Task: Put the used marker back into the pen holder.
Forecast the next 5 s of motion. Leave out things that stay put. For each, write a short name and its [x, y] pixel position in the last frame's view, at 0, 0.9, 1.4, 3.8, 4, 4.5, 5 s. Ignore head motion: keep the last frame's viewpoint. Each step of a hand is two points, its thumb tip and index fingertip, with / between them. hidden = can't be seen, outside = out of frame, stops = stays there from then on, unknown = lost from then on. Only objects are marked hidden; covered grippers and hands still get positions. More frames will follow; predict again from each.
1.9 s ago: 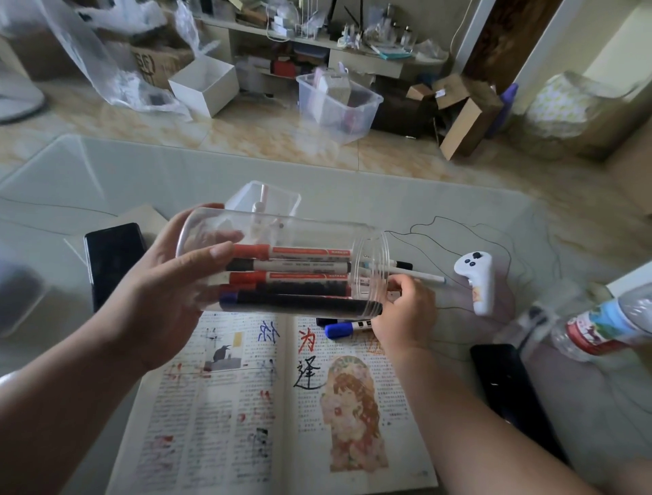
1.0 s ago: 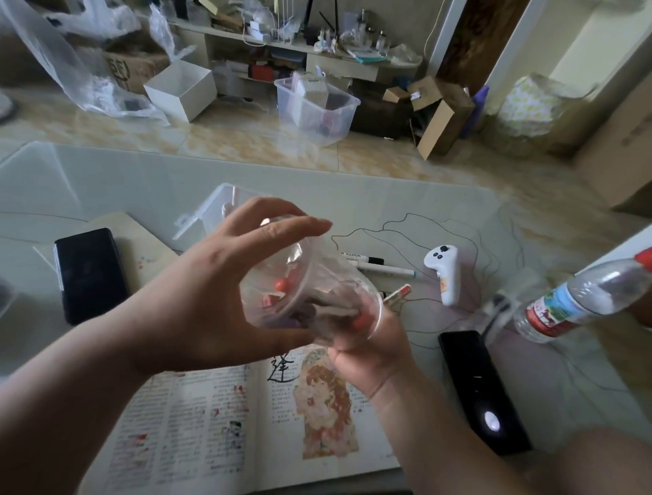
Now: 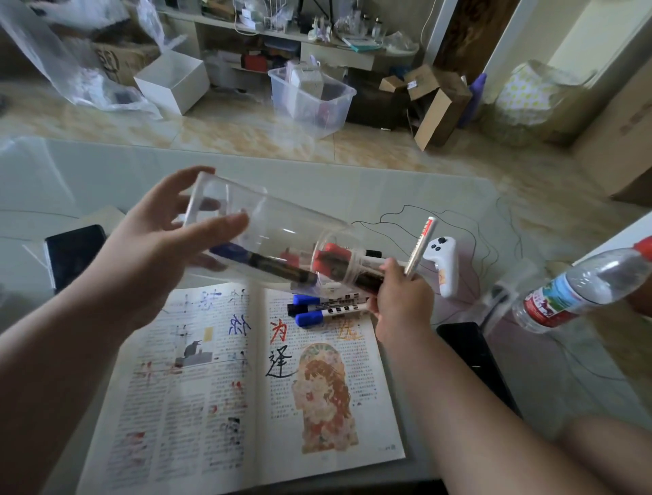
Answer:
clear cylindrical plastic jar: [277, 235] [214, 195] [210, 187] [422, 329] [372, 191] [365, 181] [358, 182]
black and gold marker with blue caps: [263, 263] [237, 222] [236, 215] [455, 240] [526, 196] [449, 219] [426, 274]
bunch of red and black markers: [351, 269] [321, 273] [331, 276] stops
slim white marker with red cap: [420, 248] [362, 231] [342, 262] [336, 277] stops
left hand: [250, 220]/[222, 163] [142, 163]/[155, 159] [151, 156]/[152, 150] [386, 392]/[409, 307] [389, 254]/[351, 203] [375, 218]/[341, 184] [360, 244]/[346, 236]
right hand: [389, 258]/[380, 271] [360, 238]/[358, 256] [339, 267]/[347, 260] [482, 212]/[504, 232] [564, 190]/[549, 214] [467, 208]/[463, 220] [430, 234]/[424, 246]

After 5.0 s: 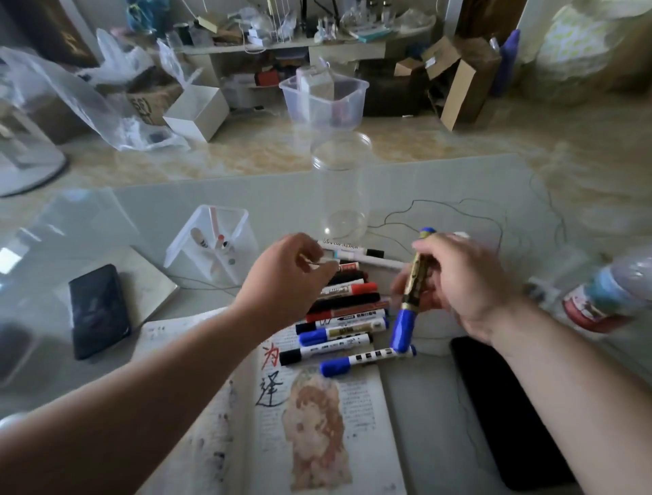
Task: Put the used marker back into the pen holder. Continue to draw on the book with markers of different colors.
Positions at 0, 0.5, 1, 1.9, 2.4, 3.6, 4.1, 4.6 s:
black and gold marker with blue caps: [413, 291] [373, 365] [324, 380] [480, 337] [407, 366] [401, 369] [397, 370] [404, 361]
left hand: [337, 263]/[322, 255] [259, 411]/[238, 424] [310, 421]/[306, 409] outside/[336, 407] outside/[368, 437] [345, 491]/[365, 409] stops
right hand: [412, 243]/[408, 258] [365, 324]/[361, 332] [333, 333]/[328, 337] [464, 297]/[493, 339] [379, 374]/[382, 372] [368, 379]/[372, 376] [365, 381]/[369, 379] [375, 370]/[378, 371]

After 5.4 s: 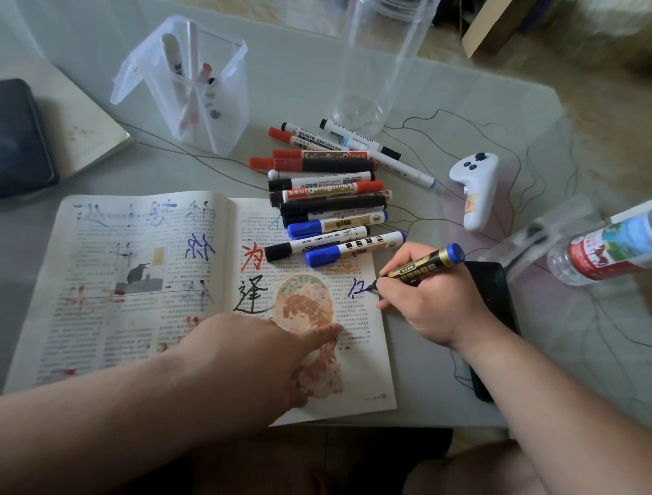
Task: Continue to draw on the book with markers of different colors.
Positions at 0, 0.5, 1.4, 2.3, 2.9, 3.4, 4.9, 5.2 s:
black and gold marker with blue caps: [415, 269] [413, 271] [408, 279] [393, 279] [390, 290] [425, 250] [324, 284] [305, 267]
left hand: [329, 381]/[364, 309] [332, 381]/[364, 309] [331, 381]/[364, 308] [329, 379]/[363, 307] [330, 379]/[365, 307] [251, 320]/[310, 249] [275, 177]/[276, 248] [269, 157]/[263, 244]
right hand: [383, 281]/[383, 273] [379, 285]/[383, 281] [372, 296]/[378, 295] [355, 287]/[357, 277] [353, 307]/[354, 301] [380, 265]/[383, 271] [302, 293]/[313, 281] [304, 267]/[328, 277]

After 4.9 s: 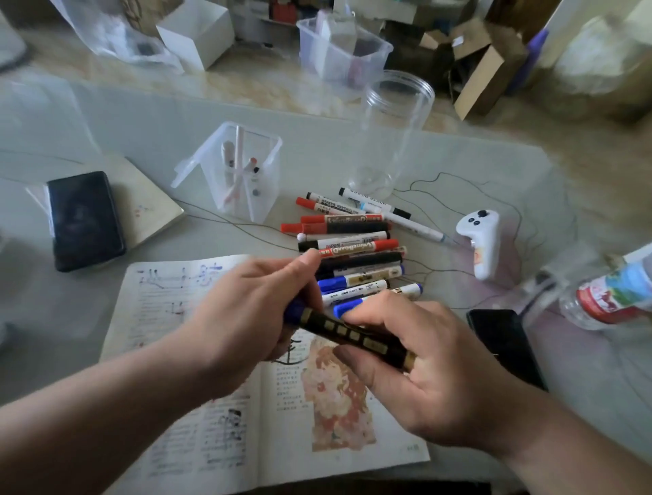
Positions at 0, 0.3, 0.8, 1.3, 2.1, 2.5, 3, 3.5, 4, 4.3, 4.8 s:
black and gold marker with blue caps: [351, 335] [336, 320] [344, 273] [452, 52] [373, 153] stops
white and gold marker with blue cap: [377, 299] [377, 299] [377, 299] [377, 299] [364, 303] [328, 330] [350, 341] [360, 373] [313, 378] [306, 377] [310, 372]
left hand: [316, 250]/[318, 306] [317, 240]/[308, 303] [303, 221]/[293, 265] [265, 186]/[264, 201] [277, 310]/[246, 320] [319, 352]/[321, 295] [339, 340]/[348, 350] [269, 375]/[289, 288] [272, 383]/[290, 294] stops
right hand: [341, 344]/[349, 334] [345, 323]/[364, 330] [380, 283]/[363, 254] [467, 14]/[471, 4] [397, 303]/[380, 295] [331, 334]/[320, 328] [331, 322]/[332, 339] [333, 358]/[344, 354] [284, 385]/[295, 380] [277, 383]/[288, 377] [281, 374]/[295, 372]

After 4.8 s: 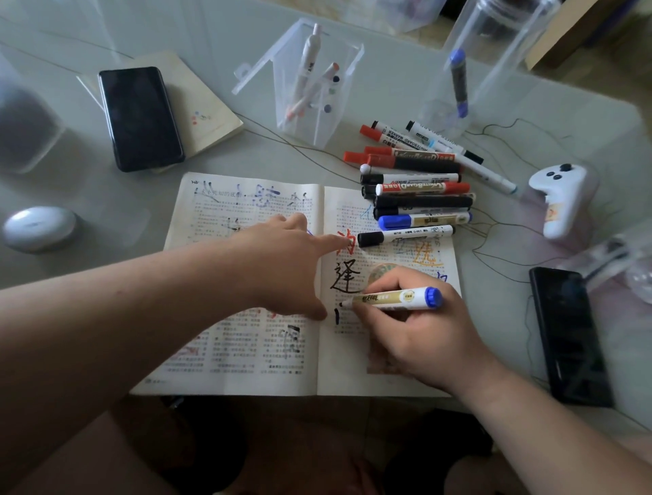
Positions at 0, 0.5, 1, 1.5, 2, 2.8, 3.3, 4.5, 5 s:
white and gold marker with blue cap: [392, 300] [403, 305] [396, 302] [391, 313] [431, 307] [430, 303] [472, 281] [479, 315] [485, 280]
left hand: [337, 308]/[358, 226] [337, 309]/[357, 225] [338, 310]/[358, 226] [337, 310]/[357, 226] [354, 298]/[370, 224] [356, 300]/[374, 229] [356, 263]/[397, 209] [459, 207]/[424, 257] [489, 163]/[441, 203]
right hand: [353, 300]/[367, 301] [365, 317]/[380, 319] [358, 305]/[372, 306] [354, 320]/[368, 323] [388, 314]/[404, 314] [393, 304]/[406, 307] [426, 281]/[431, 272] [447, 336]/[463, 297] [477, 261]/[477, 266]

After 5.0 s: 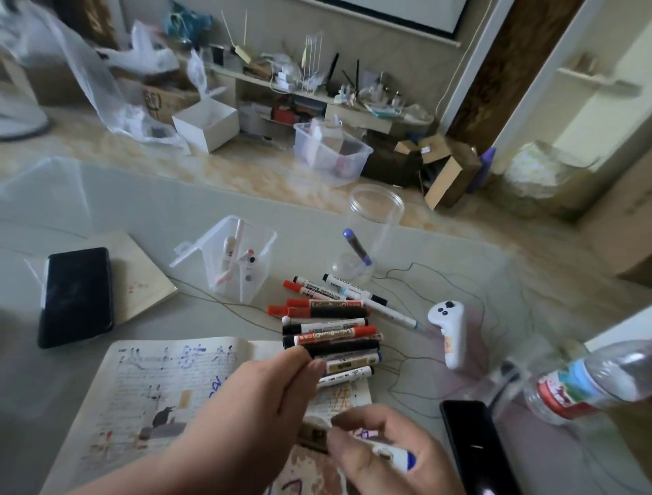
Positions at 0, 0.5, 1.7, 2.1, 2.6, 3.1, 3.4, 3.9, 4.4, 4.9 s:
white and gold marker with blue cap: [357, 445] [393, 276] [355, 248] stops
white marker with black cap: [341, 378] [341, 378] [326, 382] [333, 394] [384, 402] [371, 446] [347, 463] [344, 464] [348, 475] [354, 462]
left hand: [323, 358]/[306, 381] [300, 286]/[277, 319] [303, 367]/[259, 377] [306, 401]/[309, 380] [351, 439]/[360, 447] [264, 403]/[282, 399] [254, 418]/[286, 401] [276, 444]/[265, 423] [284, 447]/[265, 438] [274, 446]/[258, 444]
right hand: [317, 445]/[327, 444] [395, 270]/[391, 275] [351, 380]/[337, 375] [330, 406]/[332, 402] [341, 421]/[345, 429] [334, 452]/[332, 448] [307, 480]/[315, 477] [301, 481]/[316, 483] outside [310, 480]/[324, 481]

